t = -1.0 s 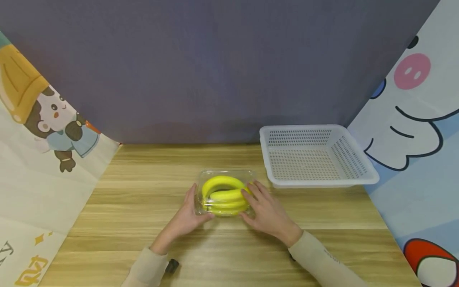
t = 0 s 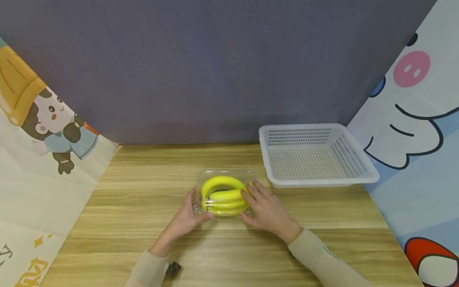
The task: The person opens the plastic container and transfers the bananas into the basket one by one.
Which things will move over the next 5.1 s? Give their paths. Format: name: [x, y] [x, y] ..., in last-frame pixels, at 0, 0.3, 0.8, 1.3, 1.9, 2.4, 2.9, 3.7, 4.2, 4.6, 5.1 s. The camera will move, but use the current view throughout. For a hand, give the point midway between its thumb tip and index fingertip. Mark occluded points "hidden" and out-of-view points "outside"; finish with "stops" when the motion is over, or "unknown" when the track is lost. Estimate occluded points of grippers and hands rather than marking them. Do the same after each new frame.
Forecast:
right hand: [243, 203] [243, 203] [243, 202] [243, 201] [244, 199] [245, 196] [244, 194] [243, 188] [244, 186] [244, 182] [245, 176]

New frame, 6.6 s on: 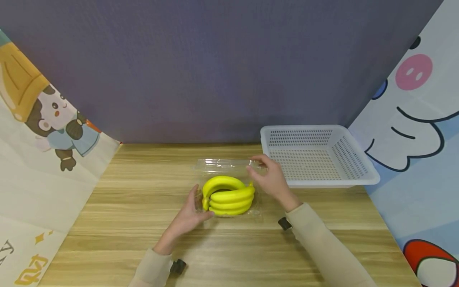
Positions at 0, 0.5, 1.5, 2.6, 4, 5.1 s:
right hand: [250, 165] [251, 160] [253, 151] [255, 145] [248, 158] [241, 174]

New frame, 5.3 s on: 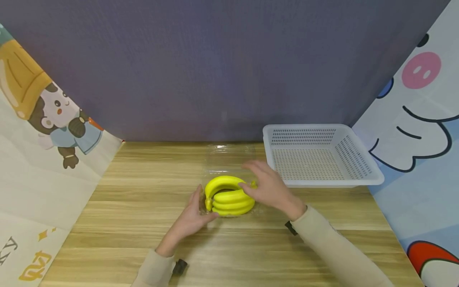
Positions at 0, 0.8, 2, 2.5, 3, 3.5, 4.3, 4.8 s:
right hand: [242, 176] [240, 186] [239, 200] [239, 202] [238, 201] stops

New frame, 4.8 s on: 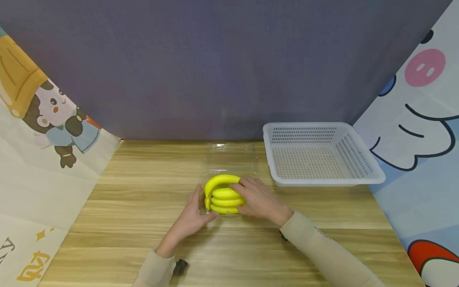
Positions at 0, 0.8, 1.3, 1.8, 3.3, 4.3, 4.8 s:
bunch of three yellow bananas: [232, 200] [231, 198] [231, 196] [231, 191] [243, 181] [253, 171] [258, 165]
right hand: [235, 198] [235, 196] [236, 194] [238, 188] [255, 180] [264, 169] [269, 163]

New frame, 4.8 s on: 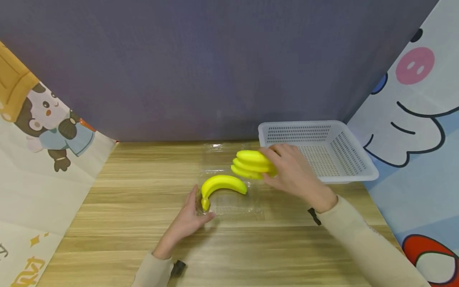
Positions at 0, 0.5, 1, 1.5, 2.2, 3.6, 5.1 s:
bunch of three yellow bananas: [253, 164] [260, 159] [267, 155] [275, 149] [288, 140] [305, 136] [312, 157]
right hand: [264, 163] [271, 157] [278, 154] [287, 148] [301, 139] [316, 135] [320, 155]

